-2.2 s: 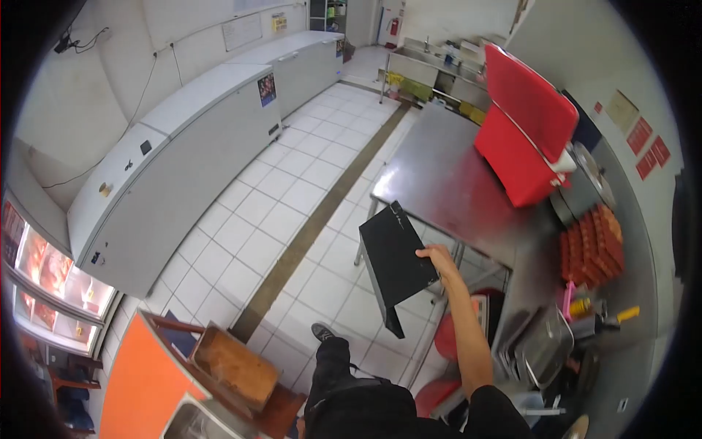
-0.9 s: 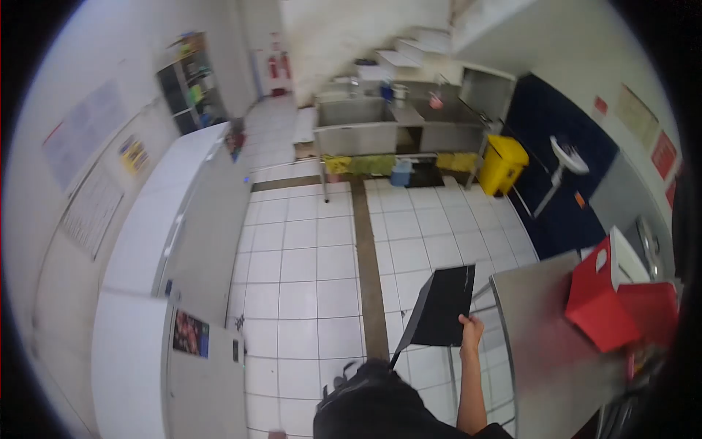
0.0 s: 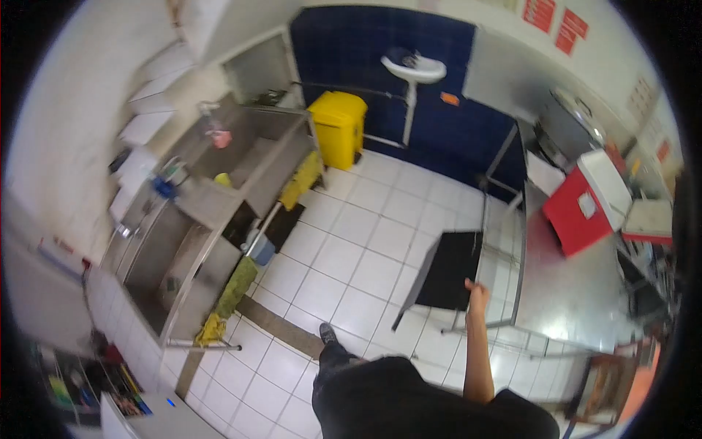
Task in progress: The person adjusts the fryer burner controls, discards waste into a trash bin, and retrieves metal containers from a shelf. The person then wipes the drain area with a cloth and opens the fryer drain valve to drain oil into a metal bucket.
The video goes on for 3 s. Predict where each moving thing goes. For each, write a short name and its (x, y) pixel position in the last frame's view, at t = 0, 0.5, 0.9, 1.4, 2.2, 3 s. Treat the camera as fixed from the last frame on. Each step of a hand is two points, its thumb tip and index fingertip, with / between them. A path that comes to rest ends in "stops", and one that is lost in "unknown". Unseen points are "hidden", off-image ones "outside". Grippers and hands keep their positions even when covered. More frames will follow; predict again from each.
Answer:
black folded sheet: (445, 272) (434, 176) (409, 116) (379, 93) (352, 66) hidden
yellow trash bin lid: (338, 108) (338, 108) (338, 108) (335, 107) (313, 78) (333, 90)
left hand: (307, 419)/(311, 421) (308, 198)/(310, 196) (343, 130)/(345, 132) (324, 120)/(326, 128) (297, 92)/(301, 95) (329, 106)/(328, 109)
right hand: (466, 285)/(468, 291) (449, 185)/(451, 189) (422, 115)/(423, 119) (388, 77)/(394, 87) (360, 63)/(361, 69) (405, 145)/(405, 149)

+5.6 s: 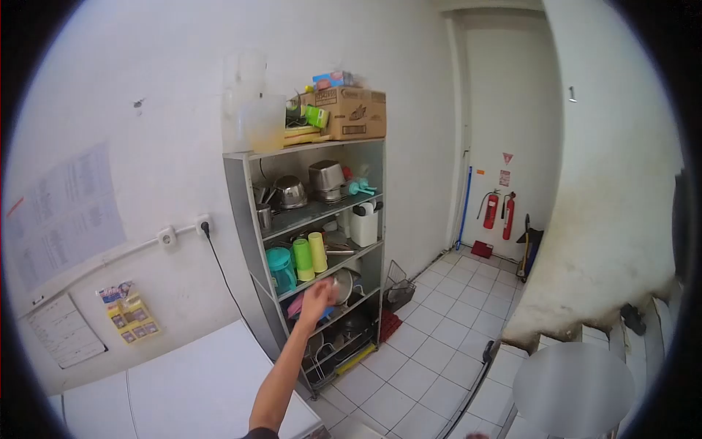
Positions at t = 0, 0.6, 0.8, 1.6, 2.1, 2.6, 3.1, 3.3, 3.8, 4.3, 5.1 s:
stack of wide steel pans: (326, 176) (330, 171) (329, 167) (329, 167) (331, 171) (304, 210) (298, 202) stops
stack of narrow steel pans: (330, 195) (330, 195) (330, 195) (330, 195) (330, 195) (330, 189) (330, 196) (329, 194) (328, 193) (337, 196) (405, 248)
left hand: (330, 284)/(333, 281) (317, 182)/(317, 186) (320, 180)/(321, 183) (318, 174)/(320, 175) (325, 183)/(326, 181) (303, 223)/(299, 222) (315, 209)/(301, 217) (317, 212)/(301, 221) (331, 195)/(327, 202) (346, 195)/(335, 198) (395, 250)/(395, 256)
right hand: (467, 435)/(467, 433) (351, 185)/(348, 192) (343, 178)/(341, 184) (354, 198)/(352, 195) (348, 194)/(350, 195) (346, 196)/(343, 193) (351, 197)/(346, 198) (349, 194)/(345, 195) (343, 195)/(340, 197) (355, 191)/(355, 190) (401, 245)/(391, 242)

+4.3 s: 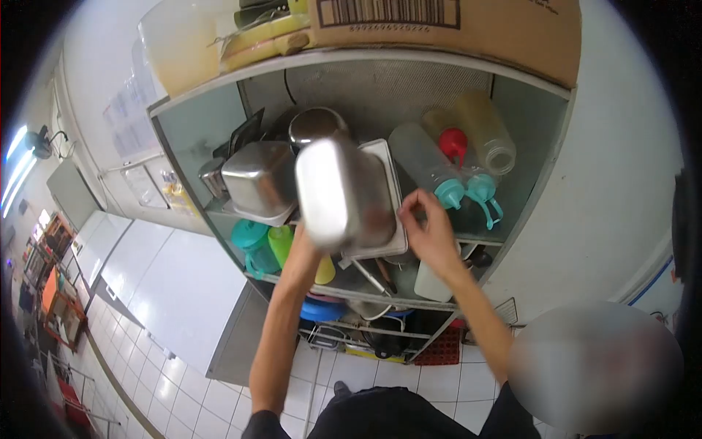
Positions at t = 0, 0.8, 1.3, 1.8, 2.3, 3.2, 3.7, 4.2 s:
stack of narrow steel pans: (347, 198) (345, 410) outside (258, 435) (229, 385) hidden hidden hidden
single narrow steel pan: hidden (376, 402) outside (309, 412) (347, 354) (102, 326) (81, 324) hidden
left hand: (331, 216)/(332, 203) (360, 385)/(370, 383) (308, 423)/(329, 417) (258, 418)/(284, 407) (207, 378)/(223, 381) (124, 329)/(127, 326) (126, 411)/(131, 416) unknown
right hand: (404, 209)/(408, 206) (361, 397)/(355, 375) (328, 432)/(318, 424) (318, 398)/(320, 385) (354, 342)/(353, 333) (100, 318)/(104, 317) (79, 319)/(79, 318) unknown

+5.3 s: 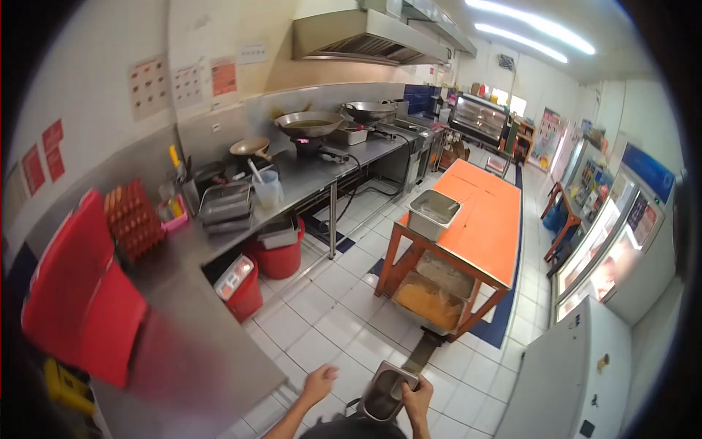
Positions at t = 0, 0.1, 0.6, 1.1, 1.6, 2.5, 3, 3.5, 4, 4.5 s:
single narrow steel pan: (387, 393) (382, 357) (356, 219) (378, 166) (408, 153) (440, 152) (439, 169) (428, 191) stops
left hand: (334, 375)/(335, 372) (360, 316)/(360, 313) (349, 213)/(346, 214) (376, 158)/(375, 158) (403, 149)/(400, 151) (429, 145)/(429, 146) (431, 159)/(430, 160) (429, 169)/(428, 168) stops
right hand: (405, 383)/(405, 378) (399, 340)/(398, 336) (357, 208)/(351, 204) (393, 167)/(388, 172) (412, 149)/(412, 151) (442, 146)/(443, 148) (441, 164)/(442, 166) (431, 187)/(432, 188) (430, 190)/(432, 192) (446, 184)/(445, 186)

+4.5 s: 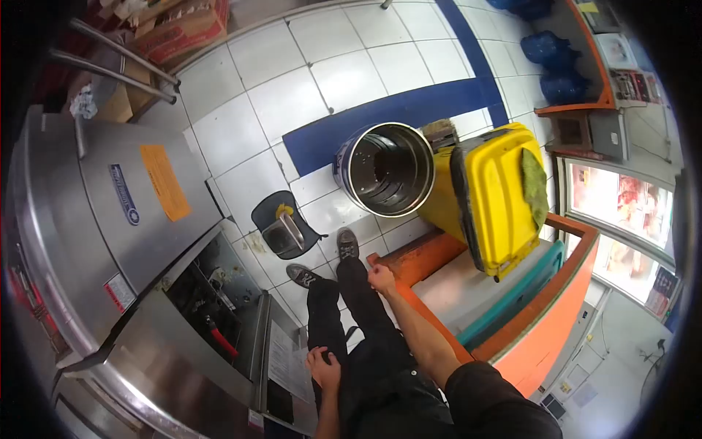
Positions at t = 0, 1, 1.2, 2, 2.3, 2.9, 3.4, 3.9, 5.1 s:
green cloth: (534, 189) (534, 189) (534, 189) (485, 298) (425, 409) outside outside (337, 417) (348, 259)
left hand: (330, 354)/(325, 350) (333, 389)/(331, 383) (336, 383)/(334, 378) (436, 401)/(417, 386) outside unknown
right hand: (368, 270)/(370, 273) (506, 257)/(502, 259) (531, 217)/(536, 213) (545, 305)/(547, 276) (443, 422)/(451, 393) outside/(410, 429) outside outside/(395, 423) (359, 272)/(359, 266)

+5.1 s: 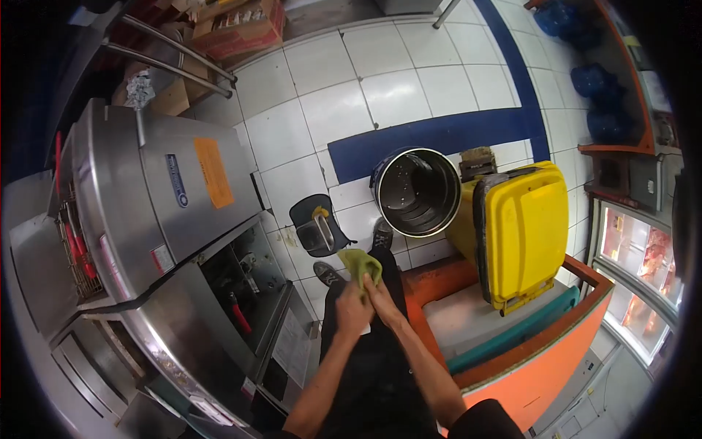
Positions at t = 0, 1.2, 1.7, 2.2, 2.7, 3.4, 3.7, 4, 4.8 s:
green cloth: (361, 268) (369, 178) (377, 178) (433, 205) (415, 237) (299, 317) (270, 315) (254, 312) (260, 299)
blue and white metal bucket: (416, 192) (416, 192) (416, 192) (416, 192) (405, 206) (309, 271) (286, 276) (276, 276) (276, 266)
left hand: (364, 292)/(356, 279) (368, 175)/(367, 175) (382, 188)/(373, 186) (427, 243)/(423, 221) (331, 360)/(324, 351) (328, 380)/(321, 373) (321, 381)/(313, 374) (317, 383)/(311, 375) (323, 379)/(316, 371)
right hand: (366, 281)/(369, 276) (368, 262)/(364, 261) (392, 200)/(404, 197) (436, 193)/(436, 198) (417, 212)/(418, 213) (295, 294)/(302, 292) (263, 299)/(269, 297) (246, 300)/(250, 301) (249, 289)/(252, 292)

